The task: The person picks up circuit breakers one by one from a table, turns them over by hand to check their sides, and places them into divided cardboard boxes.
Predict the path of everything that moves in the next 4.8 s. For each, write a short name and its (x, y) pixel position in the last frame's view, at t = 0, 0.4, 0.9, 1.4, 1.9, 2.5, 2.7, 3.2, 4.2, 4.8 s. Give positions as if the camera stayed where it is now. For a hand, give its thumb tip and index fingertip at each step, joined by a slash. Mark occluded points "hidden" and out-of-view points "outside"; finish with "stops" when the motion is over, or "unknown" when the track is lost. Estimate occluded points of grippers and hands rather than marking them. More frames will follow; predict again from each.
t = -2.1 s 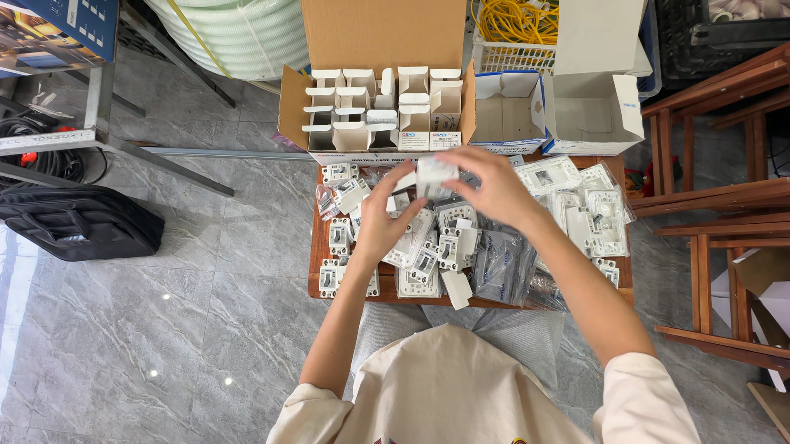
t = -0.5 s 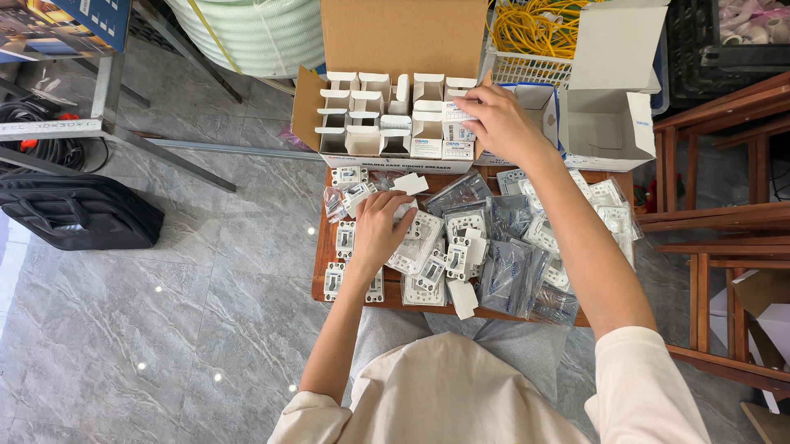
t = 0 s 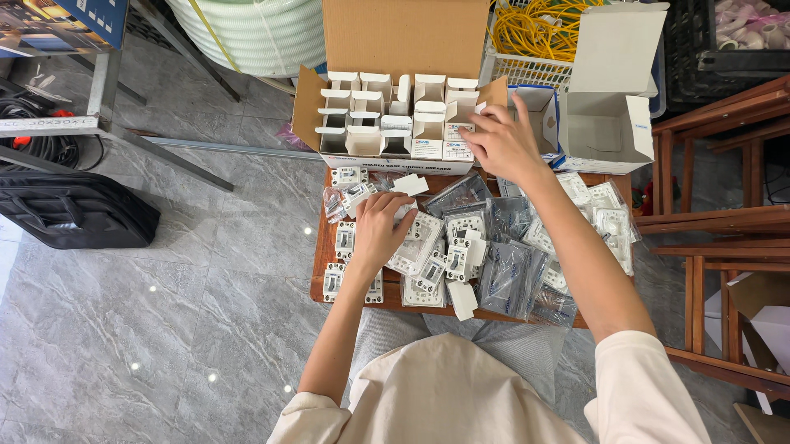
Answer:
small white product box: (427, 128) (427, 128) (427, 122) (444, 135) (444, 185) (436, 179) stops
white circuit breaker: (404, 212) (404, 212) (404, 212) (404, 212) (404, 212) (403, 229) (404, 226) (432, 221) (441, 210) (449, 227)
left hand: (413, 211)/(411, 202) (412, 211)/(411, 203) (411, 211)/(411, 202) (422, 211)/(409, 187) (416, 212)/(414, 198) (401, 243)/(400, 215) (413, 237)/(410, 211) (443, 232)/(446, 205) (450, 232)/(425, 184) (451, 240)/(439, 187)
right hand: (467, 142)/(461, 136) (443, 125)/(447, 115) (440, 106)/(440, 107) (473, 97)/(470, 97) (454, 156)/(446, 154) (456, 168)/(452, 156) (446, 198)/(444, 183) (445, 217)/(435, 196) (453, 224)/(455, 196) (464, 233)/(451, 213)

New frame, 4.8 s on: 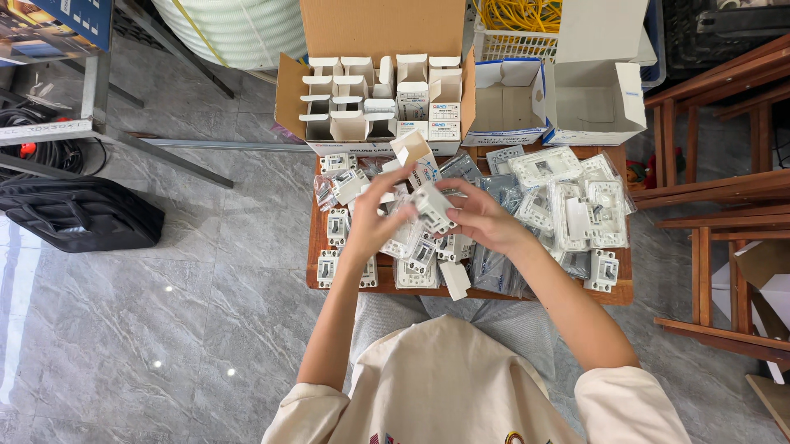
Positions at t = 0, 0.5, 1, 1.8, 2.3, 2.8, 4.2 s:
small white product box: (417, 158) (419, 164) (424, 167) (419, 181) (419, 184) (418, 187) (375, 168)
white circuit breaker: (433, 207) (471, 180) (476, 178) (455, 168) (452, 167) (446, 172) (374, 160)
left hand: (431, 217)/(417, 166) (411, 179)/(409, 144) (419, 189)/(405, 168) (419, 206)/(422, 159) (422, 209)/(422, 160) (421, 211)/(418, 160) (373, 185)/(353, 156)
right hand: (447, 211)/(434, 193) (470, 186)/(461, 157) (482, 166)/(473, 148) (456, 176)/(464, 140) (450, 176)/(465, 140) (442, 184)/(452, 146) (408, 215)/(403, 204)

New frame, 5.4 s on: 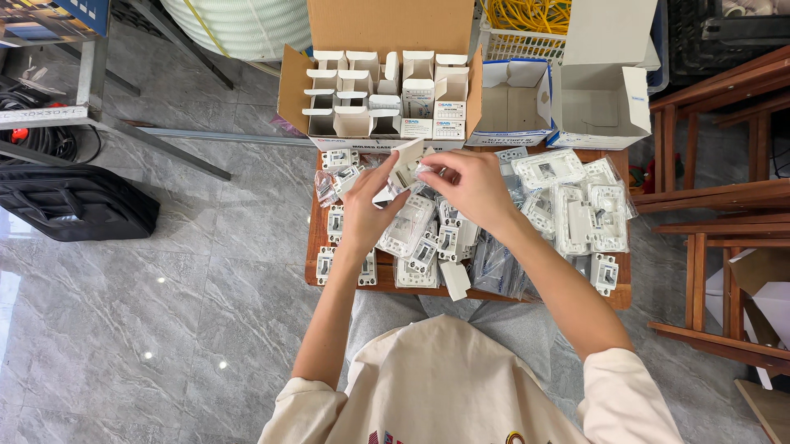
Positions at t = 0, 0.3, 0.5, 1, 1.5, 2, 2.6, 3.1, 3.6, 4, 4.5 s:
small white product box: (402, 170) (400, 180) (400, 181) (405, 181) (409, 176) (421, 181) (426, 188) (428, 190) (428, 196) (428, 199) (428, 204)
left hand: (404, 193)/(393, 153) (411, 195)/(406, 157) (411, 196)/(404, 157) (413, 200)/(406, 160) (415, 195)/(399, 151) (416, 193)/(395, 156) (421, 197)/(412, 160) (422, 203)/(412, 170) (423, 198)/(414, 163) (420, 200)/(416, 171) (419, 202)/(414, 186)
right hand: (424, 174)/(421, 164) (415, 174)/(409, 166) (410, 174)/(411, 170) (417, 187)/(415, 182) (404, 208)/(413, 182) (438, 173)/(435, 153) (440, 183)/(437, 160) (454, 138)/(441, 138) (432, 174)/(429, 160) (432, 180)/(428, 167) (428, 191)/(425, 179)

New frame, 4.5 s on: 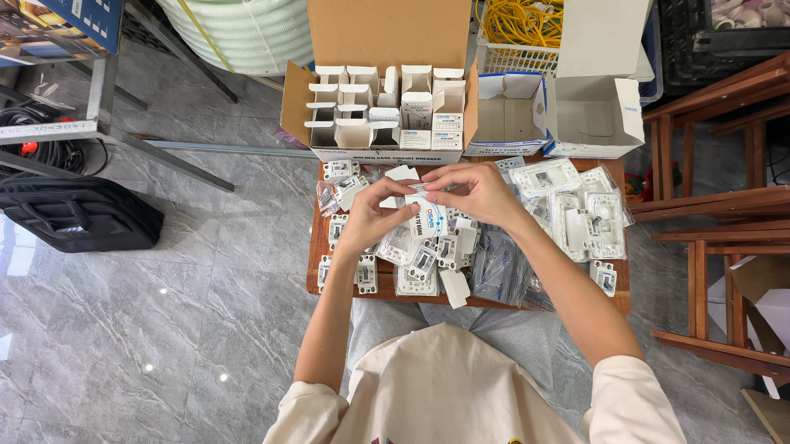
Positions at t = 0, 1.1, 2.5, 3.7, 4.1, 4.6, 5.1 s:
small white product box: (427, 211) (415, 110) (414, 120) stops
small white product box: (448, 99) hidden (447, 98) (419, 170) stops
left hand: (418, 209)/(413, 194) (378, 204)/(379, 191) (379, 207)/(381, 194) (426, 187)/(437, 167) (425, 199)/(398, 156) (406, 184)/(403, 153) (419, 194)/(401, 153)
right hand: (427, 199)/(424, 187) (418, 113)/(414, 97) (459, 102)/(468, 96) (447, 161)/(449, 166) (443, 169)/(442, 178) (457, 171)/(447, 179) (456, 166)/(452, 176)

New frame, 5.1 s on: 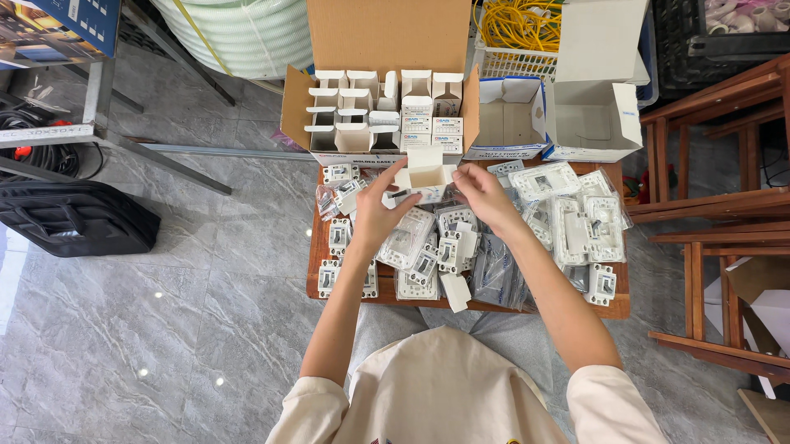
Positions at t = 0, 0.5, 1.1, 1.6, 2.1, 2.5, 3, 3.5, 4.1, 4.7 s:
small white product box: (426, 179) (413, 177) (412, 176) (410, 170) (410, 170) (410, 170) (410, 170) (410, 170) (410, 170) (418, 174)
white circuit breaker: (448, 252) (448, 252) (449, 250) (461, 213) (445, 189) (434, 192) (429, 194) (427, 199) (441, 200) (458, 183)
left hand: (422, 199)/(403, 158) (406, 193)/(393, 160) (397, 199)/(381, 170) (444, 233)/(434, 199) (440, 213)/(426, 176) (436, 212)/(420, 184) (434, 215)/(423, 181) (430, 214)/(423, 183) (408, 187)/(393, 174) (416, 200)/(392, 176)
right hand: (458, 170)/(454, 180) (468, 187)/(466, 179) (460, 274)/(441, 230) (451, 239)/(461, 207) (439, 204)/(454, 161) (435, 192)/(447, 166) (441, 186)/(434, 170) (445, 191)/(441, 176) (442, 209)/(430, 184) (456, 192)/(459, 165)

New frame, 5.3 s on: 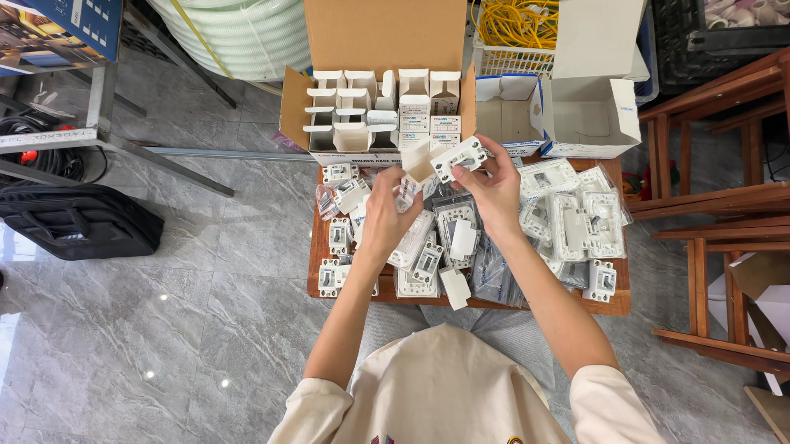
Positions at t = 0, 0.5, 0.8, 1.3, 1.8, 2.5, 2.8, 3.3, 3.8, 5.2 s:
small white product box: (416, 173) (417, 182) (418, 187) (420, 187) (395, 168) (377, 175) (376, 174) (379, 172) (385, 171) (405, 185)
white circuit breaker: (459, 159) (451, 161) (449, 163) (437, 171) (398, 162) (382, 167) (381, 167) (383, 164) (388, 166) hidden
small clear screw packet: hidden hidden hidden hidden hidden (394, 232) (398, 220) (413, 218) (427, 191) hidden
left hand: (417, 196)/(401, 169) (422, 204)/(405, 187) (423, 203)/(412, 191) (423, 201)/(416, 187) (398, 194)/(378, 177) (379, 197)/(352, 180) (378, 196)/(352, 179) (381, 194)/(354, 177) (385, 195)/(359, 176) (414, 207)/(399, 186)
right hand: (452, 169)/(475, 139) (440, 171)/(469, 139) (435, 173)/(469, 138) (430, 176)/(452, 151) (435, 183)/(437, 176) (397, 240)/(396, 229) (402, 234)/(395, 210) (417, 220)/(413, 203) (432, 196)/(424, 185) (415, 183)/(412, 180)

